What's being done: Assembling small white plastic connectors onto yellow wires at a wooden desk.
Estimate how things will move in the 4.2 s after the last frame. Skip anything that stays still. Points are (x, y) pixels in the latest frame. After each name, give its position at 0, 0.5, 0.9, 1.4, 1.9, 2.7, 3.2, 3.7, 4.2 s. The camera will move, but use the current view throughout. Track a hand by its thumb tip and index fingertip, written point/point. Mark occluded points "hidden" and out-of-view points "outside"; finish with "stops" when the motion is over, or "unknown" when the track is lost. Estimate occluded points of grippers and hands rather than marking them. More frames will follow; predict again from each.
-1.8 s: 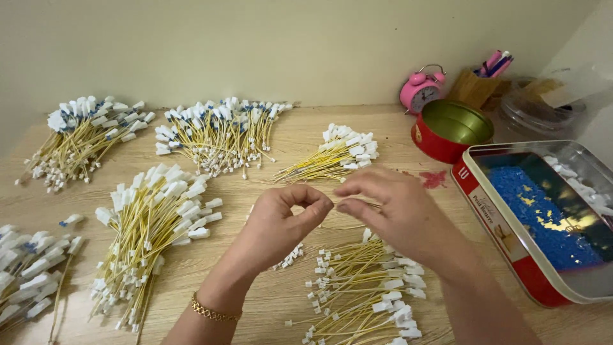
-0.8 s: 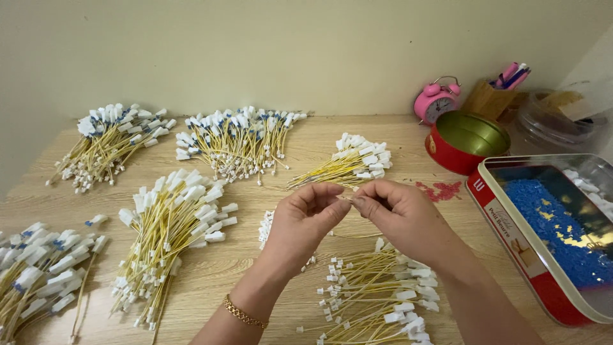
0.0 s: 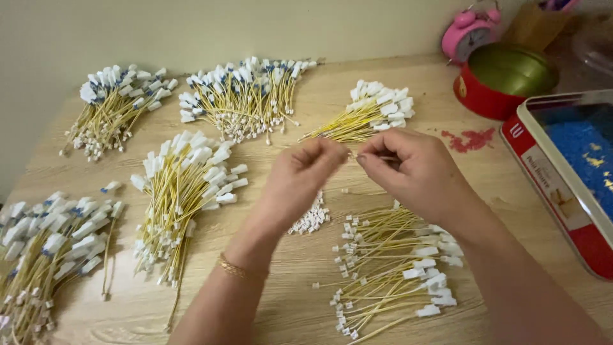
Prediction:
yellow wire with white plug: (358, 156) (363, 162) (359, 162) (358, 159) (364, 156) (374, 154) (378, 157) (381, 160) (383, 159)
left hand: (342, 155)/(348, 161) (316, 190)/(315, 187) (324, 184)/(323, 177) (337, 161)/(339, 149) (339, 159)/(339, 149) (339, 160)/(341, 147) (341, 164)/(342, 149) stops
right hand: (360, 162)/(359, 162) (361, 168)/(364, 179) (364, 169)/(362, 179) (361, 168)/(362, 175) (365, 162)/(367, 168) (361, 162)/(364, 169) (363, 162)/(366, 170) stops

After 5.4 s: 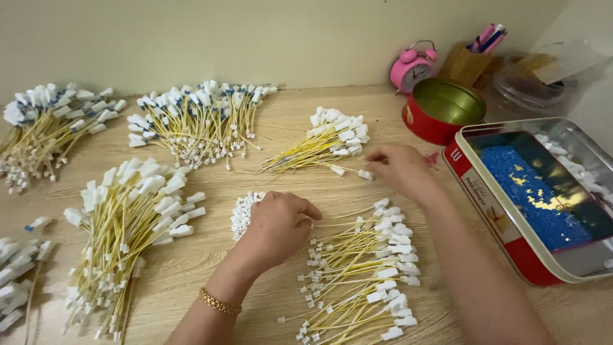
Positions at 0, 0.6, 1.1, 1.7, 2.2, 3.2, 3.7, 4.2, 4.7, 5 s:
yellow wire with white plug: (335, 167) (336, 146) (319, 186) (321, 182) (314, 178) (311, 179) (314, 186) (317, 187) (319, 185) (325, 188)
left hand: (307, 226)/(314, 223) (307, 180)/(298, 147) (315, 191)/(322, 188) (305, 194)/(309, 202) (308, 187)/(312, 178) (305, 185)/(306, 188) (287, 216)/(281, 217) (295, 196)/(292, 187) (308, 195)/(306, 179) (307, 196)/(306, 179)
right hand: (372, 172)/(371, 164) (361, 148)/(361, 133) (326, 191)/(318, 181) (327, 186)/(320, 170) (329, 182)/(322, 184) (318, 184)/(317, 189) (317, 192)/(315, 195) (319, 195)/(325, 206) (323, 191)/(326, 199) (319, 194)/(325, 200)

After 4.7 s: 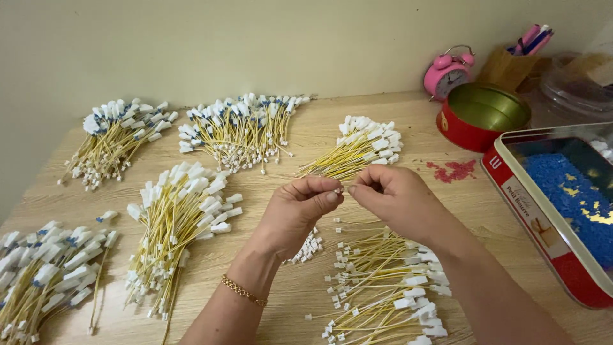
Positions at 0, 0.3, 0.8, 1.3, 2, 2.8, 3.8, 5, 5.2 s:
yellow wire with white plug: (350, 189) (355, 192) (367, 195) (351, 193) (380, 228) hidden hidden hidden hidden
yellow wire with white plug: hidden hidden hidden hidden (365, 177) (358, 187) (343, 188) stops
left hand: (339, 199)/(337, 183) (338, 199)/(337, 183) (341, 202)/(339, 189) (340, 200)/(338, 186) (344, 232)/(348, 226) (355, 196)/(364, 198) (335, 197)/(339, 188) (316, 223)/(318, 209) (315, 232)/(312, 229)
right hand: (353, 194)/(356, 202) (350, 197)/(355, 203) (354, 201)/(357, 205) (354, 196)/(354, 204) (407, 174)/(405, 170) (370, 200)/(360, 175) (354, 192)/(350, 196) (352, 196)/(351, 200) (351, 195)/(351, 203)

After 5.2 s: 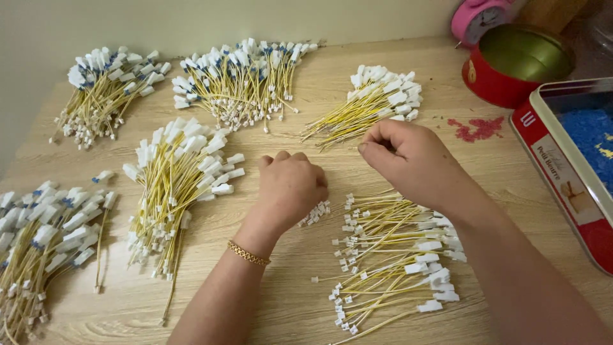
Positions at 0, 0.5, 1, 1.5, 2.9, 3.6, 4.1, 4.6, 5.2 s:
yellow wire with white plug: (362, 147) (361, 153) (363, 151) (379, 152) (357, 147) (391, 188) stops
yellow wire with white plug: hidden hidden hidden hidden hidden hidden hidden (377, 128) (386, 143)
small white connector: hidden (340, 148) (347, 151) (348, 154) (350, 150) (351, 196) stops
left hand: (325, 193)/(321, 190) (342, 155)/(336, 145) (340, 152)/(345, 140) (341, 153)/(346, 143) (344, 151)/(349, 142) (345, 188)/(355, 182) (343, 176)/(351, 168) (339, 160)/(345, 143) (358, 163)/(364, 165)
right hand: (366, 153)/(365, 162) (367, 161)/(367, 169) (363, 159)/(366, 164) (363, 161)/(367, 163) (359, 155)/(358, 165) (407, 130)/(404, 122) (417, 133)/(413, 118) (421, 130)/(420, 120) (432, 142)/(421, 129)

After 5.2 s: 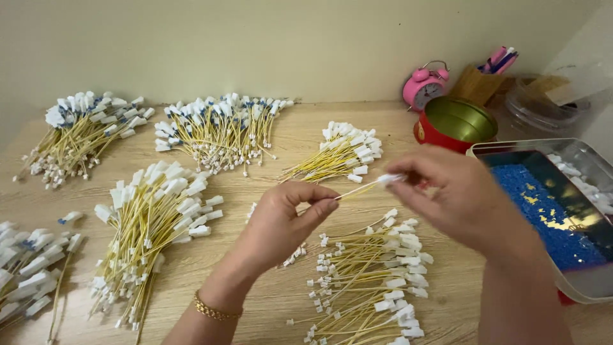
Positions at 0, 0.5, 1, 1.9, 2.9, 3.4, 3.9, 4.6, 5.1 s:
yellow wire with white plug: (357, 189) (334, 193) (336, 190) (340, 187) (340, 197) (338, 200) (339, 194) (352, 198) (342, 198)
left hand: (333, 206)/(339, 208) (328, 201)/(333, 205) (330, 199)/(334, 191) (325, 195)/(325, 191) (301, 230)/(295, 234) (315, 191)/(318, 182) (322, 197)/(322, 185) (323, 202)/(325, 189) (324, 203)/(324, 191)
right hand: (395, 189)/(386, 178) (338, 201)/(332, 194) (345, 193)/(340, 195) (348, 192)/(344, 200) (339, 200)/(343, 209) (346, 206)/(343, 211) (342, 200)/(342, 209) (342, 201)/(345, 210) (343, 204)/(347, 215)

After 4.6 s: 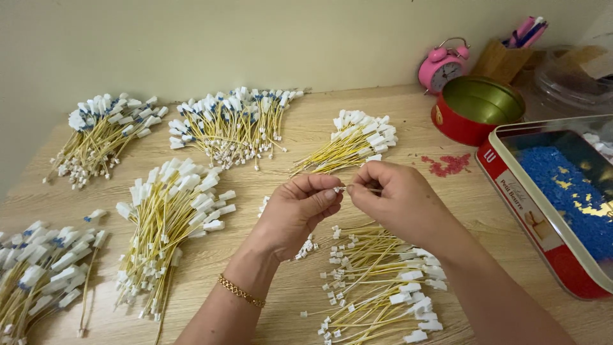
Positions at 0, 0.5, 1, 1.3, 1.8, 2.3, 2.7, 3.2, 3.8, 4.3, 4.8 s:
yellow wire with white plug: (362, 189) (352, 189) (368, 191) (368, 191) (351, 187) (346, 189) (345, 188) (346, 188) (348, 186) (373, 221) (374, 223)
small white connector: (337, 190) (338, 190) (339, 189) (344, 191) (337, 186) (339, 190) (333, 187) (336, 188) (339, 187) (339, 233) (338, 233)
left hand: (334, 193)/(335, 181) (334, 195)/(334, 183) (338, 195)/(337, 182) (343, 195)/(341, 184) (339, 192)/(336, 179) (341, 196)/(340, 183) (332, 192)/(332, 181) (335, 193)/(335, 181) (339, 192)/(339, 181) (332, 235)/(340, 235) (330, 213)/(336, 211)
right hand: (352, 192)/(355, 201) (352, 195)/(357, 206) (354, 195)/(357, 201) (352, 194)/(356, 200) (352, 191)/(352, 197) (351, 193)/(351, 202) (349, 189)/(348, 196) (349, 193)/(349, 201) (349, 190)/(348, 198) (397, 174)/(395, 167) (383, 174)/(379, 166)

